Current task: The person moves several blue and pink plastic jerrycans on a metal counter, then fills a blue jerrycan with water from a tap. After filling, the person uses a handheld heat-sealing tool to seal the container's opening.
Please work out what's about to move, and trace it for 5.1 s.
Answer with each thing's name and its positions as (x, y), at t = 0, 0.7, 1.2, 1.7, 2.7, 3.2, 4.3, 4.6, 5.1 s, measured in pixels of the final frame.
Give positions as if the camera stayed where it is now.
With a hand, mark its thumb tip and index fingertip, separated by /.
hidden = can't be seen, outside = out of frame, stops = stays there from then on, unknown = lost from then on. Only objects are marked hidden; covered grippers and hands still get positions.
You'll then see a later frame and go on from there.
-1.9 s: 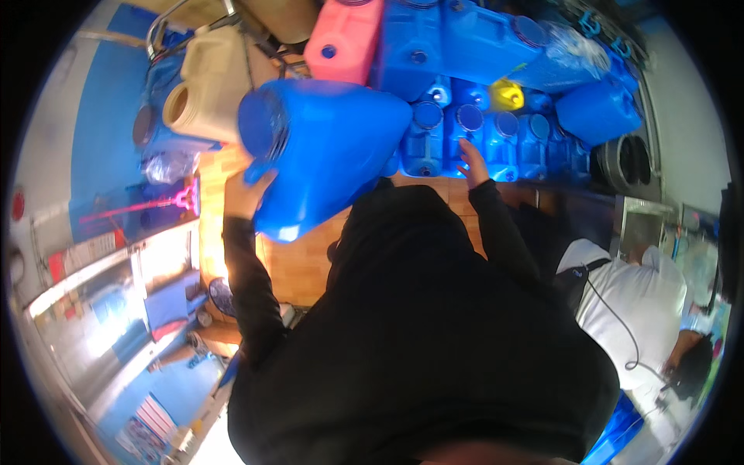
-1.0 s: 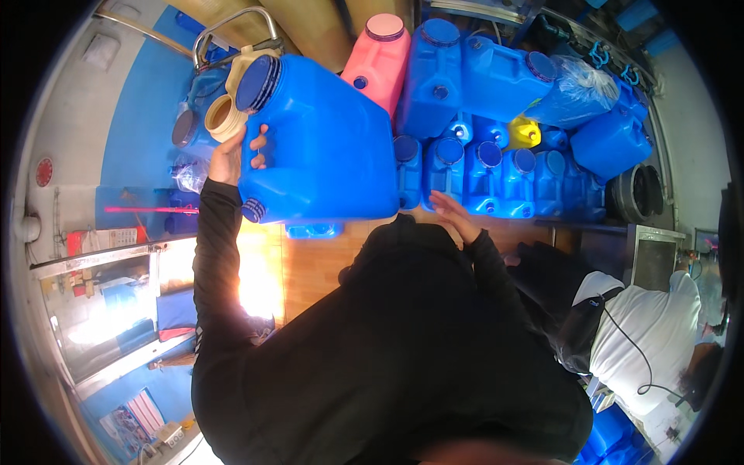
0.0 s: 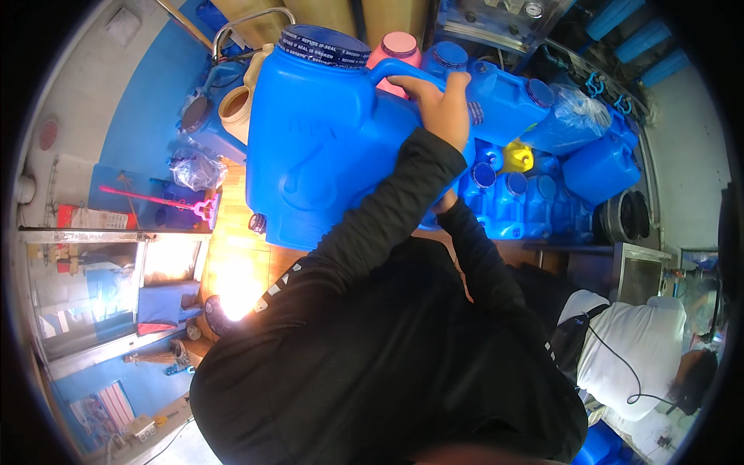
blue jerrycan: (343, 139) (430, 149) (511, 198) (577, 216) (611, 226) (613, 227) (601, 231) stops
left hand: (460, 72)/(398, 75) (433, 135)/(442, 131) (562, 201)/(559, 204) (522, 191)/(522, 186) (539, 164)/(534, 168) (618, 156)/(618, 139) (411, 237)/(406, 243) (408, 241)/(402, 244) (398, 236)/(394, 244)
right hand: (434, 164)/(413, 158) (517, 210)/(508, 214) (557, 224)/(565, 209) (605, 211)/(612, 223) (624, 213)/(633, 222) (626, 216)/(634, 220) (625, 218)/(631, 223) (587, 207)/(596, 206) (500, 236)/(505, 241)

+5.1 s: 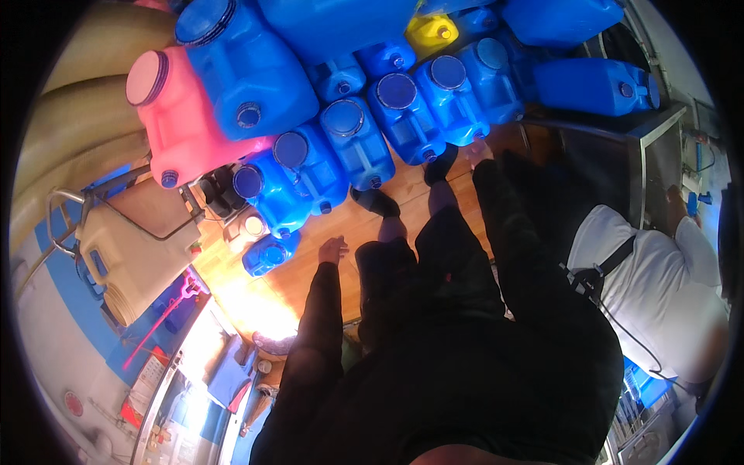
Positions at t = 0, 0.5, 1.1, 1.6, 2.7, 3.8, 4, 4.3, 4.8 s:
pink jerrycan: (184, 119) (184, 119) (184, 119) (200, 166) (311, 227) (267, 213) (250, 207) (209, 150) (236, 69)
blue jerrycan: (248, 70) (248, 70) (248, 70) (248, 70) (313, 109) (343, 158) (445, 150) (522, 117) (545, 113)
left hand: (341, 234)/(343, 243) (329, 250)/(329, 250) (192, 189)/(174, 188) (216, 192)/(204, 198) (327, 256)/(318, 254) (297, 262)/(290, 261) (254, 247)/(251, 254) (190, 171)/(189, 171) (191, 58)/(194, 71)
right hand: (459, 151)/(469, 149) (440, 218)/(454, 215) (452, 226)/(459, 226) (311, 151)/(322, 155) (349, 171)/(348, 150) (408, 201)/(415, 196) (521, 167)/(523, 177) (558, 109)/(557, 118) (590, 106)/(585, 109)

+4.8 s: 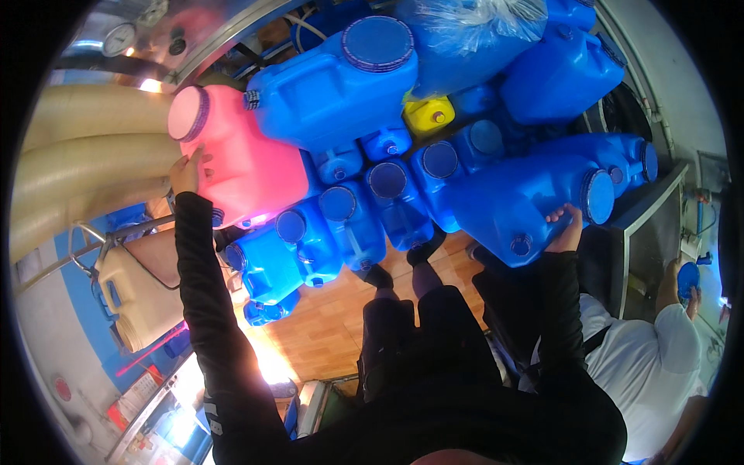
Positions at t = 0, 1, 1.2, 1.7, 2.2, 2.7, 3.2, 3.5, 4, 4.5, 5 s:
pink jerrycan: (238, 157) (269, 176) stops
blue jerrycan with green label: (331, 87) (354, 112) (369, 145) (353, 134) (348, 83) (328, 108) stops
blue jerrycan: (263, 267) (263, 267) (263, 267) (263, 267) (263, 267) (263, 267) (263, 267) (270, 261) (291, 274) (304, 286) (284, 276)
blue jerrycan: (309, 244) (309, 244) (309, 244) (309, 244) (309, 244) (309, 244) (309, 244) (309, 244) (317, 250) (332, 260) (301, 244)
left hand: (198, 145)/(202, 154) (343, 122)/(327, 102) (364, 174)/(344, 164) (327, 151)/(312, 135) (314, 63)/(306, 43) (329, 275)/(334, 267) (269, 301)/(252, 292) (265, 278)/(245, 282) (312, 297)/(302, 293) (336, 328)/(332, 326) (300, 292)/(284, 287)
right hand: (570, 201)/(565, 204) (529, 253)/(517, 261) (477, 268)/(472, 280) (469, 272)/(469, 284) (458, 281)/(463, 288) (458, 269)/(455, 264) (430, 262)/(428, 262) (353, 251)/(357, 246) (314, 257)/(320, 255) (348, 301)/(353, 292) (364, 228)/(374, 220)

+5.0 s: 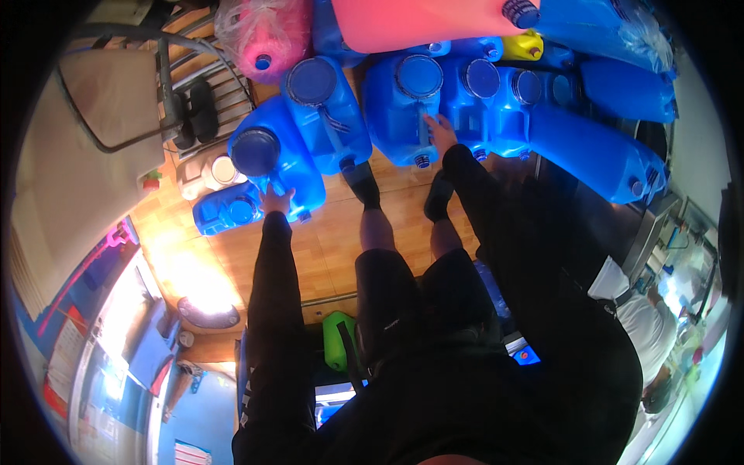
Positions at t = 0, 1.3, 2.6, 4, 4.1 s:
blue jerrycan: (595, 153) (595, 153) (658, 189) (656, 163) (656, 163)
blue jerrycan: (277, 160) (297, 140) stops
blue jerrycan: (470, 105) (477, 105) (498, 99) (456, 106) (451, 107)
blue jerrycan: (514, 113) (514, 113) (518, 108) (473, 224) (470, 224)
left hand: (293, 187)/(267, 179) (335, 181)/(332, 180) (531, 124)/(524, 125) (478, 322)/(465, 328) (476, 330)/(462, 335)
right hand: (422, 119)/(431, 114) (472, 119)/(487, 113) (670, 221)/(662, 211) (468, 130)/(470, 119) (458, 130)/(460, 121)

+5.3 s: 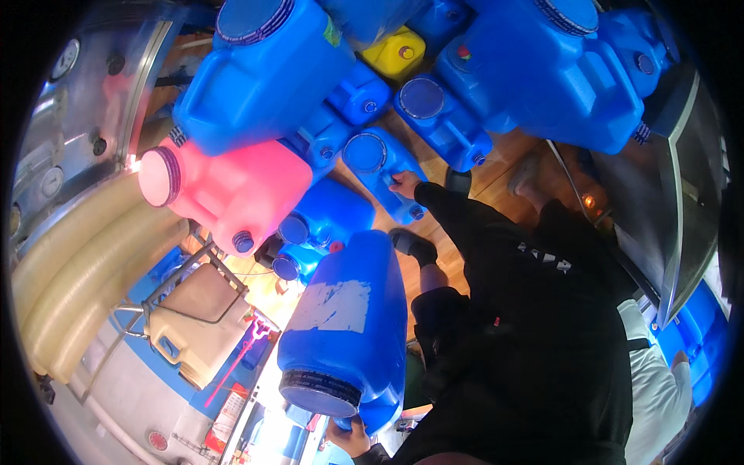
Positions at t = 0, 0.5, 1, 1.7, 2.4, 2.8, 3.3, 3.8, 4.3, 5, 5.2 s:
blue jerrycan: (298, 264) (298, 264) (298, 264) (298, 264) (298, 264) (298, 264) (319, 256) (322, 234) (334, 233) (334, 233) hidden
blue jerrycan: (328, 215) (328, 215) (328, 215) (328, 215) (354, 213) (364, 201) stops
blue jerrycan: (384, 174) (391, 167) (399, 159) stops
blue jerrycan: (345, 331) (406, 196) (478, 122) (496, 111) stops
left hand: (352, 413)/(329, 410) (430, 277)/(411, 248) (511, 161)/(492, 129) (344, 240)/(332, 244) (383, 220)/(375, 219) (366, 231)/(351, 227) (336, 265)/(322, 266) (333, 233)/(330, 231) (326, 233)/(325, 235) (403, 306)/(401, 294) (412, 297)/(410, 285)
right hand: (387, 190)/(389, 180) (471, 180)/(466, 176) (533, 161)/(509, 156) (639, 111)/(666, 81) (607, 189)/(617, 142) (444, 343)/(441, 334) (412, 233)/(416, 229) (405, 235)/(409, 230) (456, 283)/(457, 277) (425, 380)/(420, 379) (428, 370)/(422, 365)

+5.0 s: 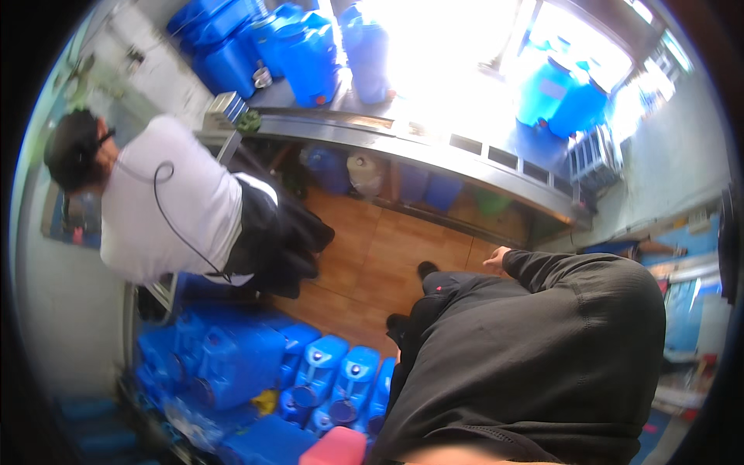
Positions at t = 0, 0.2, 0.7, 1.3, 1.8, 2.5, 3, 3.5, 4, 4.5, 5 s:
purple plastic seal: hidden hidden hidden hidden hidden (587, 151) (565, 143) (431, 113) (391, 96) (391, 99) (389, 104)
white handheld heat-sealing tool: hidden hidden (615, 152) (615, 152) (615, 152) (615, 152) (615, 152) (613, 159) (616, 156) (481, 94) (436, 91)
left hand: (391, 348)/(391, 348) (374, 348)/(374, 349) (371, 308)/(368, 311) (430, 240)/(427, 241) (447, 210)/(443, 212) (590, 151)/(585, 150) (561, 142)/(558, 141) (451, 127)/(438, 114) (402, 104)/(396, 95) (398, 103)/(394, 101) (392, 109)/(380, 108)
right hand: (484, 264)/(492, 265) (469, 271)/(477, 271) (580, 200)/(580, 200) (587, 195)/(582, 198) (583, 196)/(587, 195) (587, 162)/(590, 152) (573, 144)/(572, 141) (616, 164)/(622, 162) (614, 158)/(611, 163) (499, 89)/(483, 96) (446, 82)/(436, 90)

